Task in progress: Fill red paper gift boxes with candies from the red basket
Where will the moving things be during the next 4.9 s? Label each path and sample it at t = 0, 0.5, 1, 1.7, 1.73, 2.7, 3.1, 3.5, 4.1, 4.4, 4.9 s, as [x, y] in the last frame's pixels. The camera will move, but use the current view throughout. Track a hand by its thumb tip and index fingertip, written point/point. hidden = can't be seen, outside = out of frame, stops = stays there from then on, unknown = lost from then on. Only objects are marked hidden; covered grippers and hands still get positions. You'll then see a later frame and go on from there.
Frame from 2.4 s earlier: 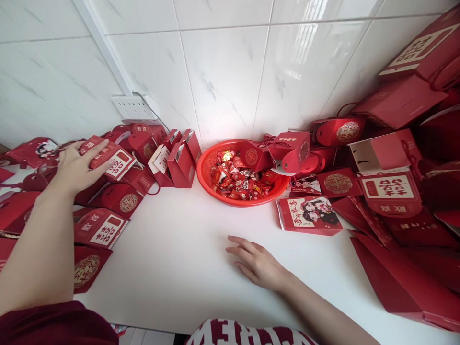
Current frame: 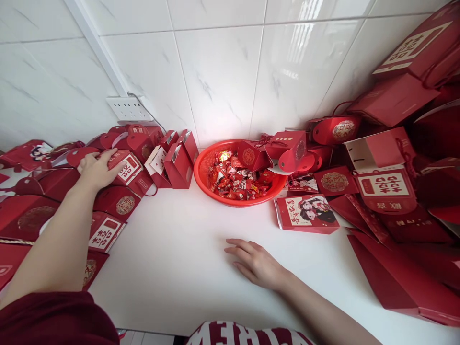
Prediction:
red gift box with gold emblem: [286, 151] [286, 151] [286, 151] [289, 148] [290, 146] [254, 247] [249, 249] [246, 256] [245, 236] [245, 243] [239, 249]
left hand: [128, 165]/[111, 151] [130, 165]/[114, 151] [186, 187]/[190, 169] [255, 270]/[268, 253] [255, 270]/[268, 253] [247, 226]/[255, 214] [242, 237]/[250, 223] [249, 233]/[245, 236] [229, 219]/[232, 216] [232, 227]/[245, 217] [234, 225]/[229, 231]
right hand: [239, 264]/[227, 253] [238, 266]/[226, 255] [275, 229]/[265, 221] [271, 177]/[284, 160] [273, 176]/[287, 159] [264, 223]/[251, 224] [263, 226]/[255, 218] [261, 236]/[262, 245] [261, 225]/[274, 234] [249, 225]/[265, 237] [247, 233]/[251, 234]

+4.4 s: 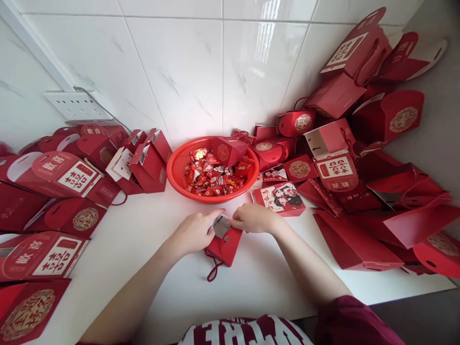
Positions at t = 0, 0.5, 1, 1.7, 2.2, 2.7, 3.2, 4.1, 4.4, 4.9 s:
red gift box with gold emblem: [224, 241] [217, 247] [221, 243] [214, 267] [215, 248] [212, 238] [219, 227] [214, 229] stops
left hand: [210, 227]/[222, 215] [212, 224]/[208, 231] [212, 224]/[207, 230] [201, 242]/[218, 221] [204, 237]/[215, 219] [198, 240]/[220, 220] [217, 272]/[214, 215] [213, 251]/[207, 210] stops
right hand: [226, 222]/[243, 231] [223, 230]/[228, 230] [246, 232]/[235, 231] [234, 258]/[226, 245] [229, 275]/[218, 266] [223, 259]/[220, 261] [226, 247]/[224, 243] [215, 184]/[204, 183] [215, 187]/[205, 179] [218, 196]/[211, 190]

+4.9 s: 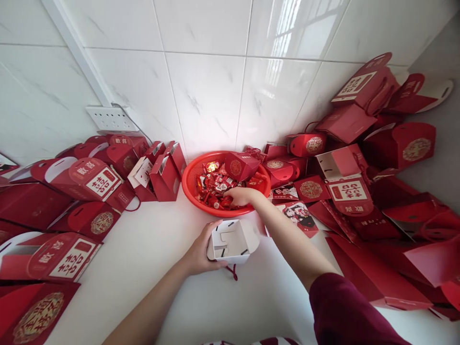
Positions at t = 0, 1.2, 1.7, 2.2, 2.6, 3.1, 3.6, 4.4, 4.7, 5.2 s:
red gift box with gold emblem: [230, 242] [229, 242] [230, 239] [231, 240] [230, 241] [231, 240] [227, 237] [236, 253] stops
red wrapped candy: [226, 201] [224, 249] [225, 246] [225, 247] [225, 247] [225, 247] [224, 243] [232, 260] [229, 248] [228, 253]
red and gold wrapped candy: hidden hidden hidden hidden hidden hidden [233, 193] [249, 183] [263, 198] [248, 242]
left hand: [227, 265]/[221, 221] [226, 264]/[222, 221] [226, 264]/[222, 221] [226, 265]/[221, 221] [226, 265]/[221, 221] [227, 264]/[221, 220] [223, 257]/[219, 218] [230, 274]/[230, 228] [229, 274]/[223, 234] [232, 275]/[229, 230]

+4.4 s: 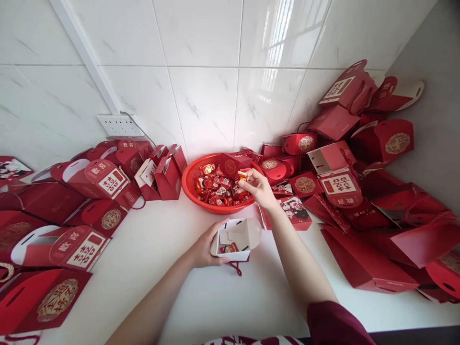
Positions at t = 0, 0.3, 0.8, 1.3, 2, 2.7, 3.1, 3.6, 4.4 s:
red wrapped candy: [229, 248] [226, 237] [226, 242] [223, 233] [224, 242] [223, 243] [224, 243] [223, 243] [230, 241]
red and gold wrapped candy: [243, 177] [253, 187] [241, 227] [232, 232] [235, 238] [234, 239] [234, 239] [234, 239] [238, 236]
dark red and white wrapped candy: hidden hidden hidden hidden hidden hidden hidden [224, 181] [223, 236]
left hand: [228, 261]/[227, 220] [227, 261]/[220, 222] [230, 262]/[226, 221] [228, 256]/[223, 221] [229, 257]/[224, 216] [228, 260]/[224, 217] [228, 260]/[224, 217] [229, 259]/[224, 217] [229, 257]/[220, 212]
right hand: [239, 180]/[244, 178] [251, 193]/[257, 189] [250, 223]/[242, 223] [262, 204]/[256, 207] [236, 192]/[232, 197] [225, 195]/[214, 186] [219, 183]/[225, 188] [222, 187]/[225, 184] [256, 207]/[252, 205]

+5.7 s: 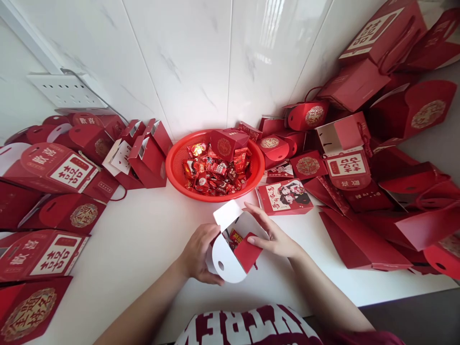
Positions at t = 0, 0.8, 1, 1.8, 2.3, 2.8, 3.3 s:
red gift box with gold emblem: [234, 245] [230, 247] [228, 245] [153, 244] [30, 212] [23, 207] outside
right hand: [249, 240]/[246, 204] [249, 246]/[234, 237] [243, 247]/[232, 240] [236, 259]/[222, 252] [237, 257]/[223, 254] [234, 259]/[221, 255] [261, 221]/[250, 213]

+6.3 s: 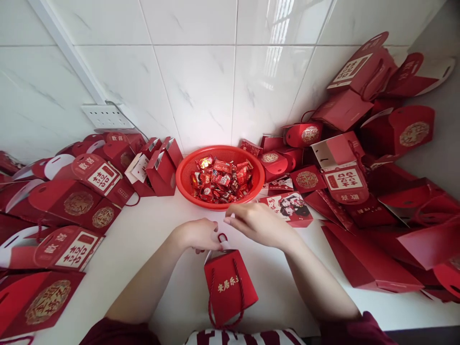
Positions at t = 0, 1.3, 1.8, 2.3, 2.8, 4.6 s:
red gift box with gold emblem and lettering: [229, 279] [226, 246] [227, 239] [236, 246] [239, 252] [224, 238]
right hand: [231, 219]/[233, 225] [243, 266]/[242, 257] [248, 244]/[244, 250] [234, 225]/[228, 218] [240, 232]/[235, 225] [236, 210]/[231, 221]

